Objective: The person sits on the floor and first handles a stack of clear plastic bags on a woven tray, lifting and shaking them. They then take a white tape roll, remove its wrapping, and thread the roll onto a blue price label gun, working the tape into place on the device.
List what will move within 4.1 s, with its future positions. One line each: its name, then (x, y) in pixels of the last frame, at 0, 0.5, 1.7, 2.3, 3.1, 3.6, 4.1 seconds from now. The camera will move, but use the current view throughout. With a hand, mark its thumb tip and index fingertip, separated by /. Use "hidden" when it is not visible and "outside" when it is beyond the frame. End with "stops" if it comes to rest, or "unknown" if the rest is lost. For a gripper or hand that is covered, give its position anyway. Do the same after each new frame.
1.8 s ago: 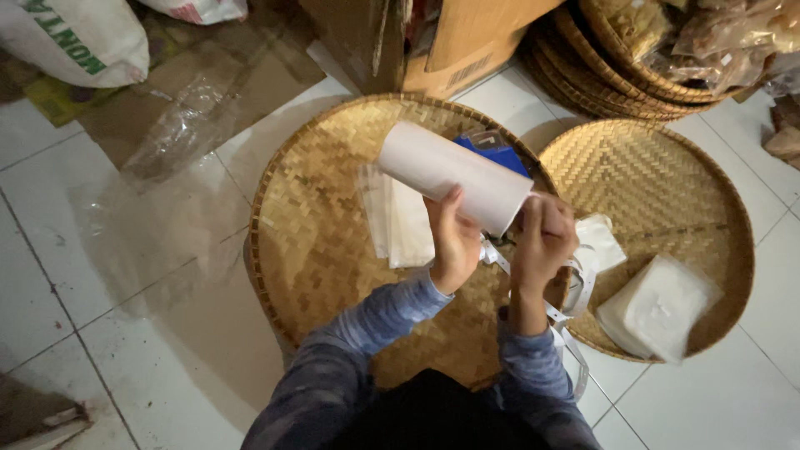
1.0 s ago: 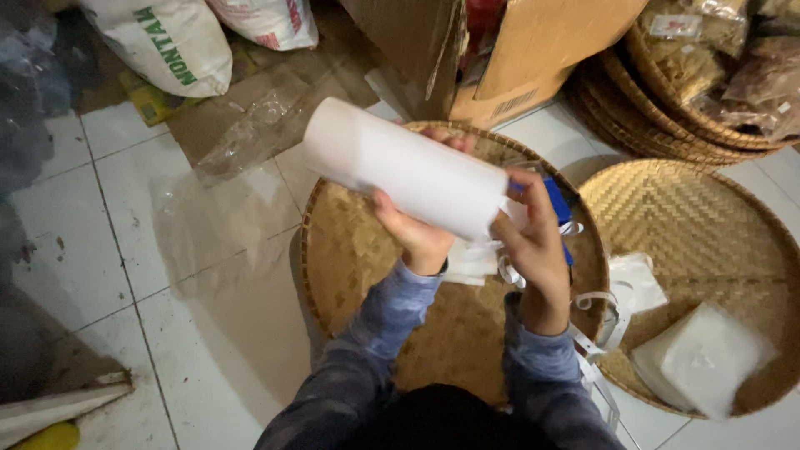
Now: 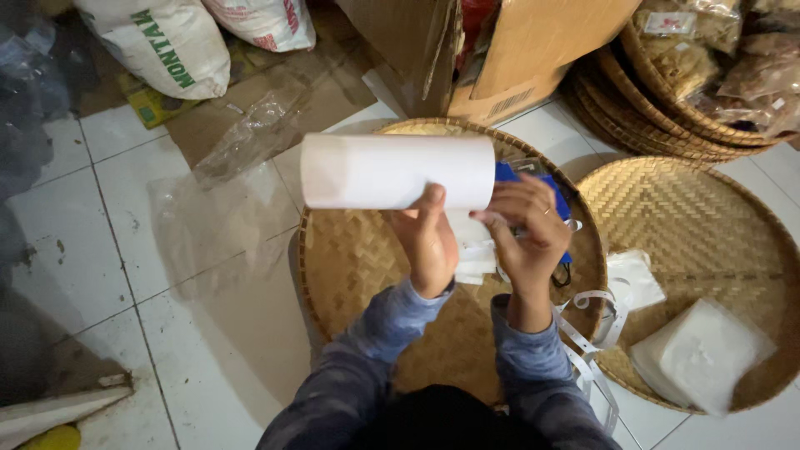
wrapped stack of white label rolls: (398, 171) (448, 189) (451, 197) (415, 184) (424, 179) (412, 174) (379, 175)
left hand: (435, 190)/(396, 153) (490, 235)/(430, 120) (514, 223)/(445, 147) (468, 204)/(428, 151) (487, 207)/(442, 149) (468, 197)/(412, 164) (447, 185)/(394, 145)
right hand: (475, 209)/(487, 206) (544, 207)/(553, 206) (552, 208)/(559, 212) (505, 203)/(512, 199) (519, 207)/(521, 207) (505, 207)/(504, 208) (469, 203)/(473, 205)

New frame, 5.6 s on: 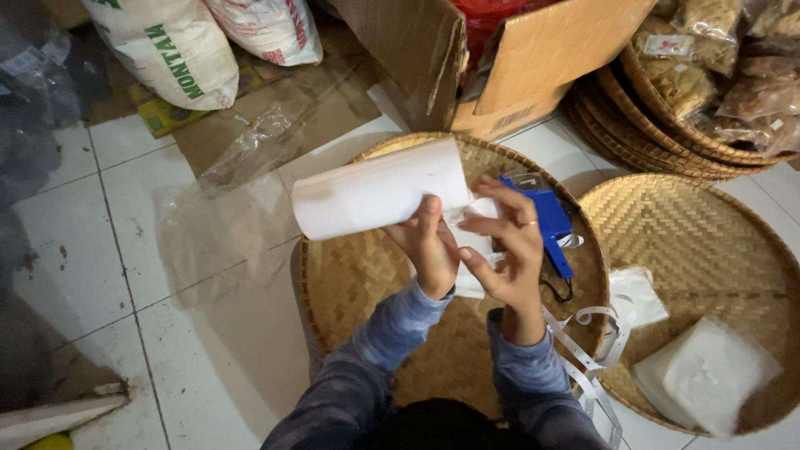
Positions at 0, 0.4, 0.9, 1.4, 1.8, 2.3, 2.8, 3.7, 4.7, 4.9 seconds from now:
wrapped stack of white label rolls: (380, 189) (418, 199) (402, 204) (396, 214) (387, 211) (388, 206) (388, 204) (381, 185) (436, 174) (454, 172)
torn clear wrapper piece with red stamp: hidden hidden hidden hidden hidden hidden hidden hidden (542, 186) (571, 179)
left hand: (431, 200)/(386, 176) (479, 224)/(432, 170) (457, 224)/(402, 202) (454, 224)/(395, 197) (440, 225)/(399, 196) (437, 224)/(394, 199) (436, 226)/(390, 200) (412, 200)/(380, 182) (416, 172)/(440, 161) (442, 179)/(456, 166)
right hand: (461, 244)/(468, 225) (500, 229)/(514, 208) (464, 227)/(509, 208) (472, 228)/(481, 230) (457, 235)/(467, 238) (450, 238)/(458, 238) (448, 240)/(456, 239) (469, 241)/(475, 239) (544, 202)/(550, 215) (578, 203)/(581, 214)

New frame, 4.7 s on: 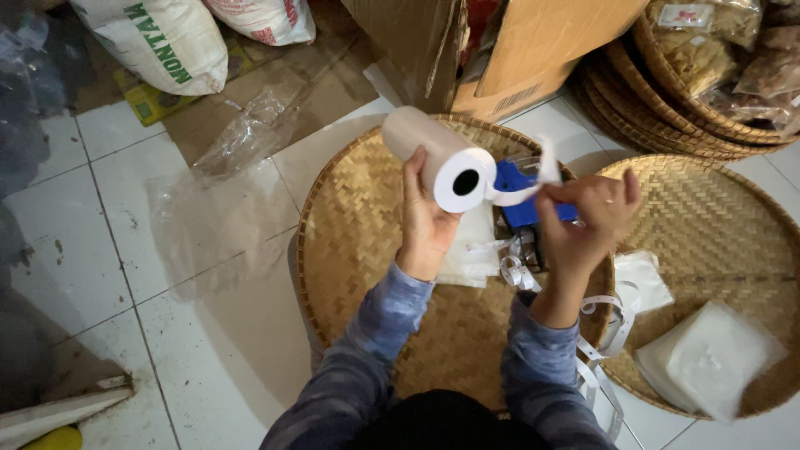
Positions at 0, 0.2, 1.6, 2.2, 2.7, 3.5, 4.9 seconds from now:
wrapped stack of white label rolls: (436, 157) (455, 155) (358, 168) (414, 166) (422, 162) (428, 163) (400, 163)
single white label tape roll: hidden hidden (437, 174) (495, 183) (499, 199) (516, 193) (498, 191)
torn clear wrapper piece with red stamp: (545, 169) (575, 161) (571, 131) (261, 276) stops
left hand: (416, 155)/(440, 143) (442, 162)/(456, 149) (397, 187)/(363, 164) (458, 187)/(400, 165) (461, 190)/(417, 160) (478, 208)/(451, 167) (412, 172)/(396, 148)
right hand: (547, 185)/(553, 199) (582, 186)/(585, 197) (566, 189)/(565, 180) (485, 220)/(511, 151) (468, 226)/(518, 169) (510, 217)/(521, 160) (520, 206)/(502, 156)

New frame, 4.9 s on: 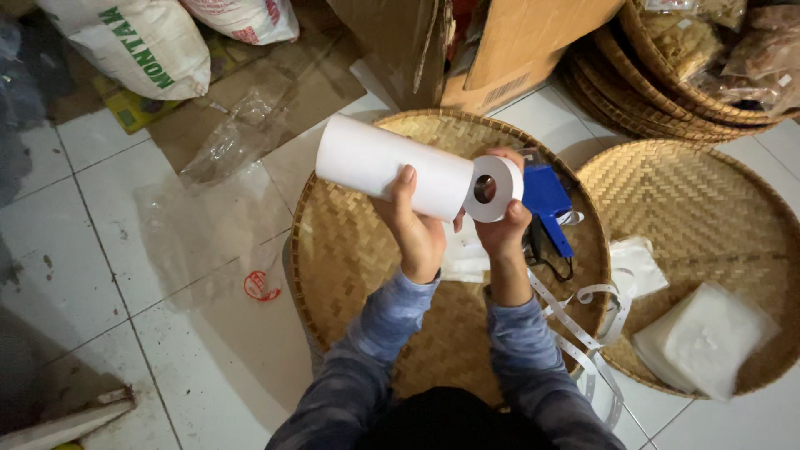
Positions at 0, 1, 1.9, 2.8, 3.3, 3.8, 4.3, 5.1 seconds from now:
wrapped stack of white label rolls: (394, 166) (404, 158) (389, 145) (558, 182) (669, 205) stops
single white label tape roll: (492, 189) (506, 191) (495, 204) (635, 182) (528, 162) (517, 182) (513, 198) (500, 177)
left hand: (407, 175)/(389, 150) (403, 164)/(396, 141) (398, 152)/(364, 140) (483, 162)/(475, 135) (516, 195)/(514, 155) (513, 214)/(507, 189) (482, 210)/(497, 193) (483, 190)/(490, 177)
right hand: (515, 204)/(495, 154) (527, 198)/(502, 157) (500, 212)/(473, 172) (672, 175)/(671, 159) (584, 149)/(528, 143) (574, 181)/(525, 157) (524, 205)/(509, 183) (504, 179)/(502, 153)

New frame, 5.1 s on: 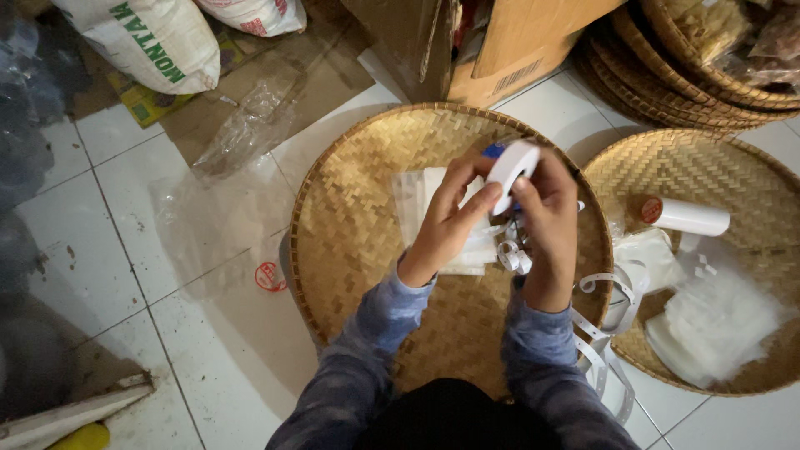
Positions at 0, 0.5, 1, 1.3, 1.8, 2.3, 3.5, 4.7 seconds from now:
single white label tape roll: (512, 175) (515, 178) (498, 199) (491, 153) (473, 145) (463, 150) (470, 178) (460, 179)
left hand: (495, 189)/(502, 175) (506, 202)/(506, 177) (507, 218)/(494, 186) (460, 165)/(435, 147) (461, 169)/(432, 133) (459, 166)/(431, 152) (479, 189)/(454, 166) (470, 188)/(452, 164)
right hand: (517, 177)/(516, 150) (524, 167)/(534, 141) (523, 199)/(523, 163) (498, 183)/(509, 163) (461, 177)/(483, 168) (463, 188)/(477, 168) (487, 192)/(497, 171) (483, 189)/(487, 180)

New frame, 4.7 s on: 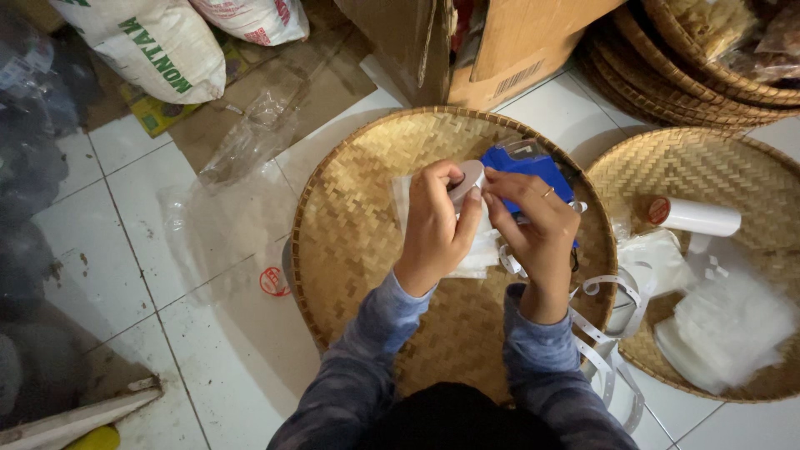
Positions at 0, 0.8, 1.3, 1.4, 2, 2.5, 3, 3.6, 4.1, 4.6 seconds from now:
single white label tape roll: (465, 185) (466, 188) (479, 183) (477, 184) (477, 183) (481, 184) (487, 188) (492, 198) (496, 187) (483, 184)
left hand: (475, 193)/(457, 170) (478, 202)/(462, 173) (488, 208)/(473, 172) (487, 203)/(470, 171) (493, 195)/(475, 165) (505, 221)/(491, 198) (507, 228)/(508, 204) (506, 241)/(519, 229) (502, 223)/(517, 197) (502, 217)/(513, 198)
right hand: (488, 195)/(492, 186) (493, 194)/(498, 187) (512, 188)/(516, 184) (512, 189)/(514, 184) (504, 191)/(508, 180) (520, 209)/(533, 193) (551, 209)/(565, 203) (548, 218)/(560, 214) (534, 212)/(544, 209) (525, 206)/(539, 198)

